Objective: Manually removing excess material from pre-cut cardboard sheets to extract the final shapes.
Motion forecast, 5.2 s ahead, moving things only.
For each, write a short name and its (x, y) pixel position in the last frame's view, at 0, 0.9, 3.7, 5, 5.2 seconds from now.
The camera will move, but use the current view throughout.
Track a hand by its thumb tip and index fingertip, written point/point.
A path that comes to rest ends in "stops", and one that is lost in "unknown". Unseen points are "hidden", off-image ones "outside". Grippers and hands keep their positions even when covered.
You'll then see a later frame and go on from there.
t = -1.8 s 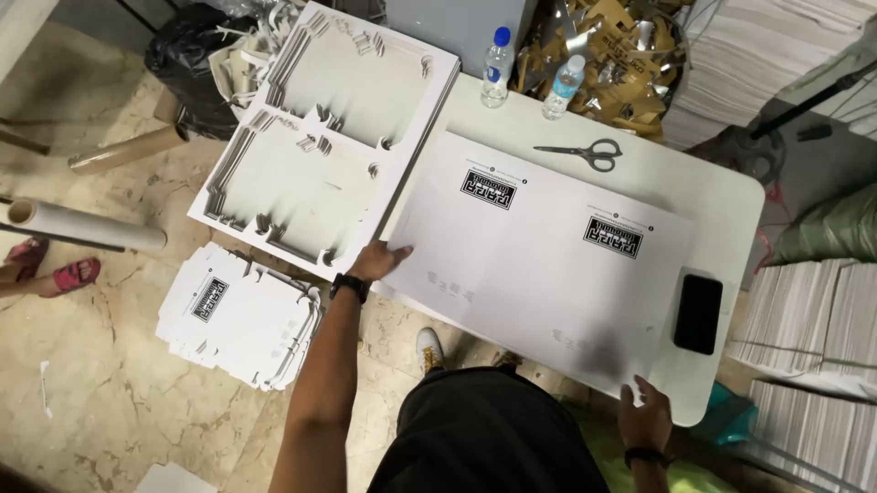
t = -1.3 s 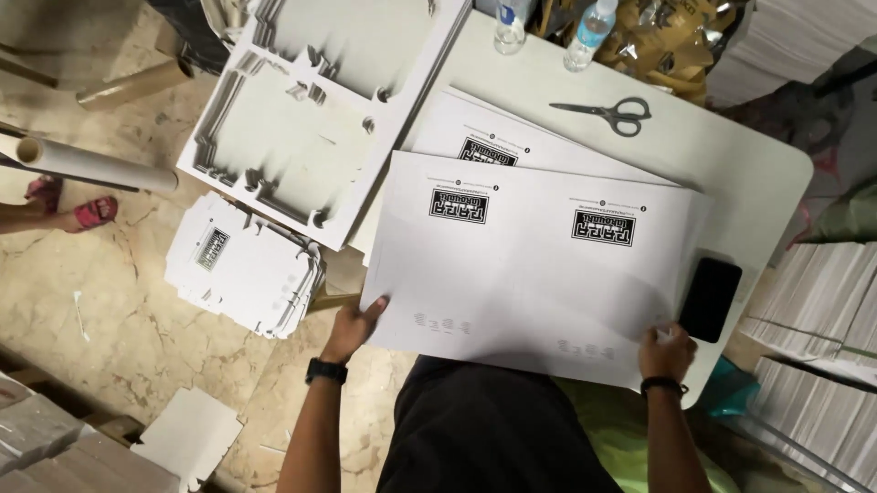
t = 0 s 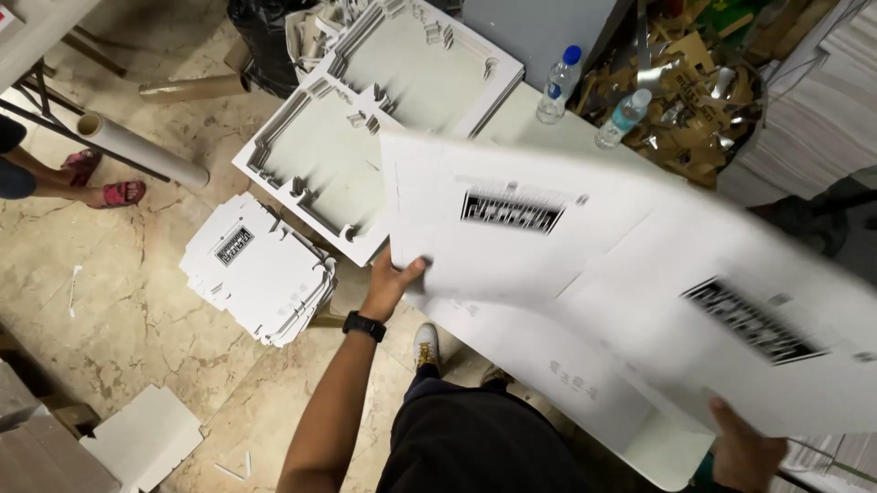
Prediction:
stack of white printed pre-cut cardboard sheets: (610, 294) (600, 283) (579, 301) (547, 301) (534, 295)
left hand: (425, 260)/(423, 247) (432, 243)/(427, 233) (448, 222)/(428, 222) (442, 364)/(442, 371) (520, 390)/(512, 395)
right hand: (708, 398)/(742, 390) (733, 363)/(734, 369) (725, 374)/(721, 398) (641, 368)/(651, 379) (618, 358)/(635, 378)

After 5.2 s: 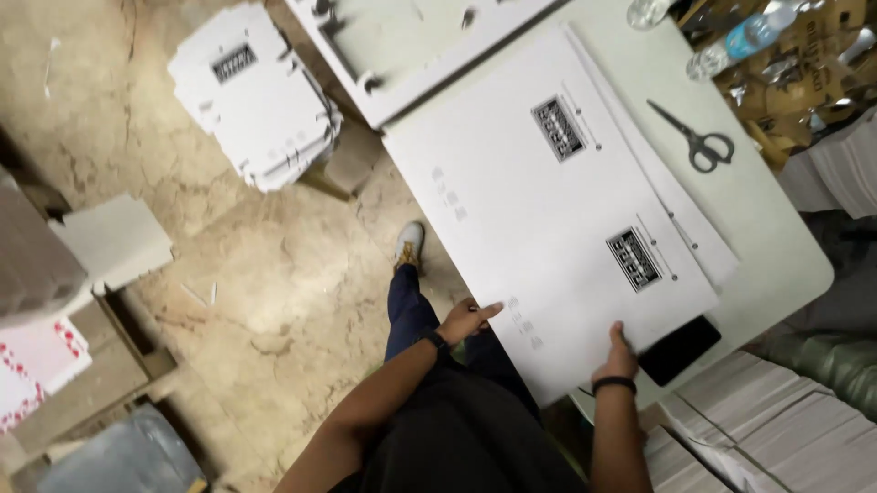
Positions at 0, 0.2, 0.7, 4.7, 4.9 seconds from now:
stack of white printed pre-cut cardboard sheets: (548, 219) (541, 213) (542, 217) (538, 230) (534, 231)
left hand: (499, 306)/(488, 309) (509, 305)/(490, 306) (502, 284)/(478, 289) (494, 301)/(479, 294) (493, 303)/(469, 295)
right hand: (608, 306)/(613, 330) (620, 341)/(644, 349) (513, 311)/(546, 266) (501, 291)/(531, 239) (495, 301)/(526, 245)

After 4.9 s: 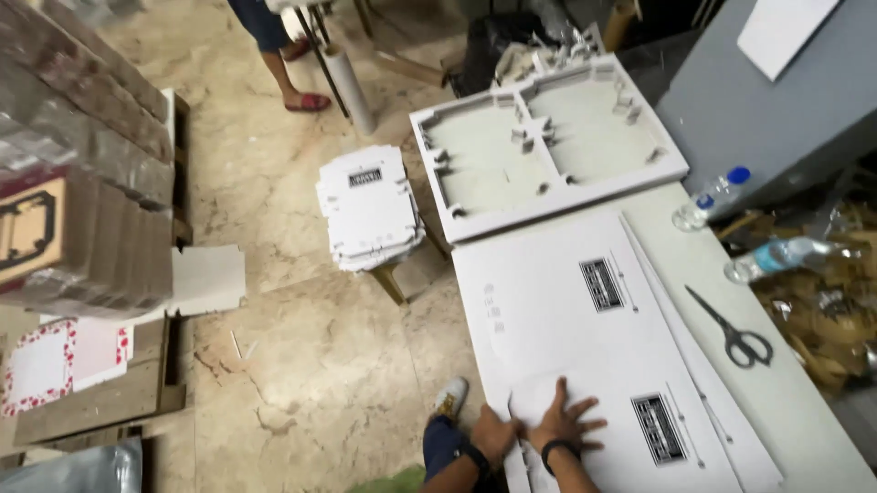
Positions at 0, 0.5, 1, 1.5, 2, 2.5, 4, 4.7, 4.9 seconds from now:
stack of white printed pre-cut cardboard sheets: (575, 367) (597, 368) (597, 367) (594, 369) (594, 367) (607, 367) (593, 372) (607, 375) (605, 372)
left hand: (520, 422)/(497, 409) (532, 419)/(501, 405) (540, 476)/(515, 455) outside outside outside outside outside outside/(705, 469)
right hand: (521, 426)/(565, 380) (536, 425)/(571, 375) outside outside outside outside outside outside outside

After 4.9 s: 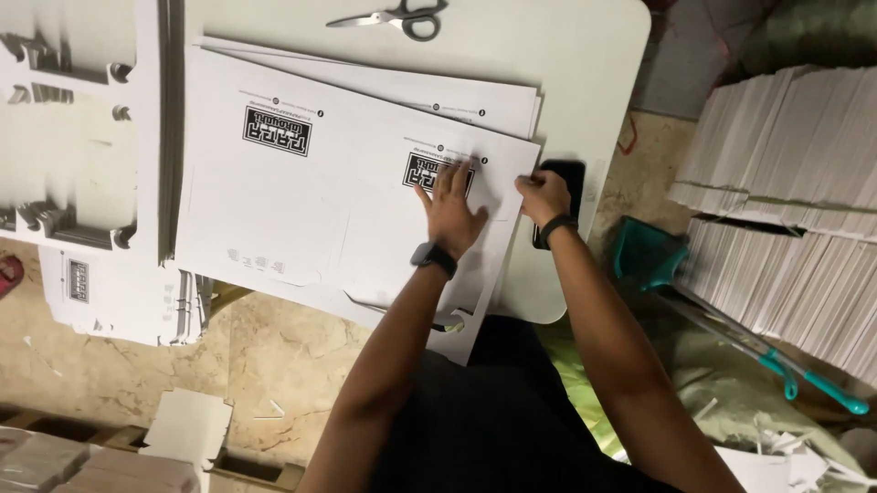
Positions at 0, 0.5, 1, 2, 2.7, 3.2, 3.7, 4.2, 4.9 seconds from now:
left hand: (485, 217)/(466, 165) (513, 209)/(460, 137) (510, 206)/(463, 135) (493, 173)/(439, 140) (497, 234)/(463, 168) (499, 229)/(466, 167) (496, 231)/(465, 168) (491, 229)/(464, 166) (483, 261)/(472, 177)
right hand: (516, 181)/(530, 177) (523, 179)/(537, 182) (521, 191)/(536, 190) (474, 194)/(491, 191) (528, 180)/(507, 191) (525, 197)/(505, 189) (537, 178)/(508, 201) (537, 190)/(507, 208) (499, 250)/(516, 236)

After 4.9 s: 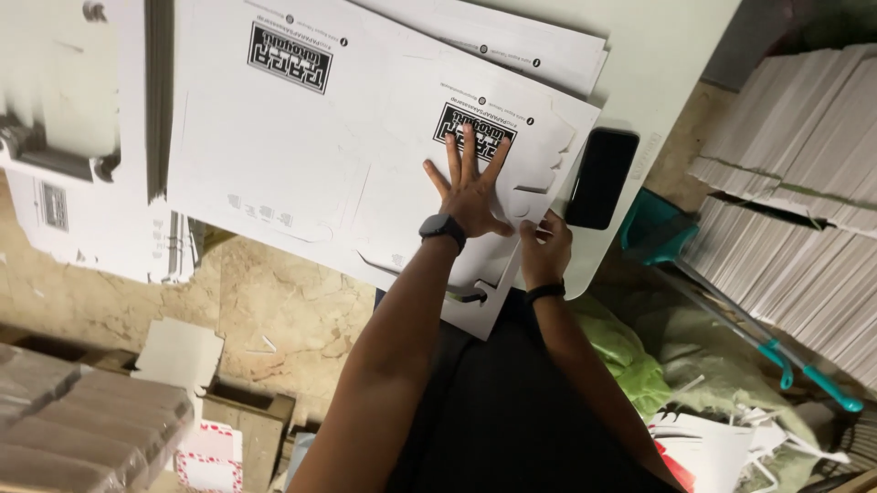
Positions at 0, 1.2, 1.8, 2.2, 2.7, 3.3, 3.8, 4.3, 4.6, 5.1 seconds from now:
stack of white printed pre-cut cardboard sheets: (373, 153) (360, 150) (365, 151) (357, 148) (365, 157) (349, 152) (348, 154) (358, 157) (361, 150) (355, 144)
left hand: (508, 235)/(508, 141) (506, 229)/(506, 143) (519, 207)/(480, 123) (507, 201)/(474, 120) (517, 209)/(479, 121) (452, 80)/(454, 31) (451, 84)/(443, 53) (415, 79)/(420, 41) (426, 72)/(431, 35) (425, 80)/(423, 56)
right hand: (523, 222)/(542, 209) (514, 222)/(528, 227) (519, 223)/(530, 222) (515, 212)/(514, 225) (538, 214)/(519, 228) (422, 245)/(434, 227) (442, 252)/(454, 239) (519, 249)/(515, 245) (503, 182)/(514, 181) (406, 80)/(401, 104)

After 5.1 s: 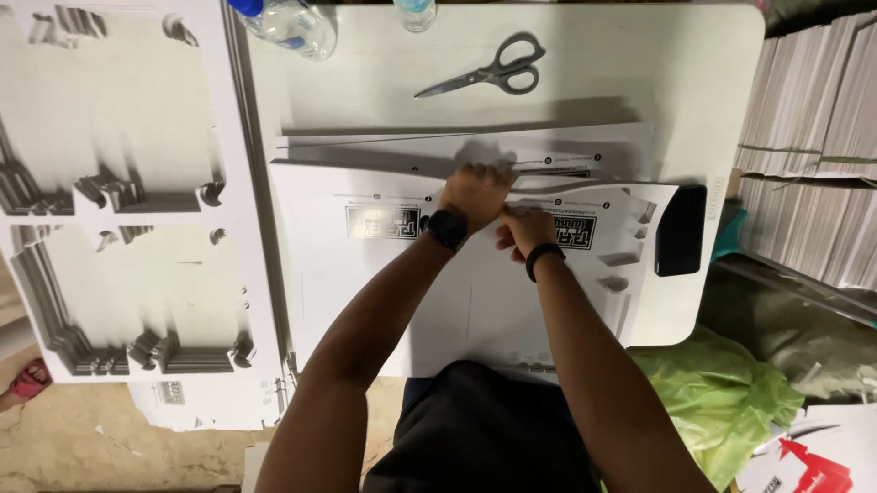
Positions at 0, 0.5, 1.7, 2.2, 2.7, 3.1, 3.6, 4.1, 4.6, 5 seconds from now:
stack of white printed pre-cut cardboard sheets: (463, 274) (464, 286) (478, 267) (485, 259) (493, 283) (476, 280) (482, 271) (474, 274) (480, 287) (483, 283)
left hand: (507, 199)/(502, 183) (500, 258)/(499, 253) (467, 253)/(466, 246) (482, 223)/(479, 215) (497, 276)/(485, 294) (481, 249)/(468, 262) (463, 277)/(451, 282) (482, 235)/(470, 237) (485, 278)/(481, 292) (491, 273)/(484, 296)
right hand: (497, 209)/(495, 229) (486, 205)/(494, 233) (491, 262)/(515, 285) (496, 242)/(515, 283) (499, 235)/(516, 281) (501, 277)/(515, 299) (489, 260)/(513, 285) (493, 266)/(514, 287) (492, 285)/(501, 309) (500, 287)/(497, 303)

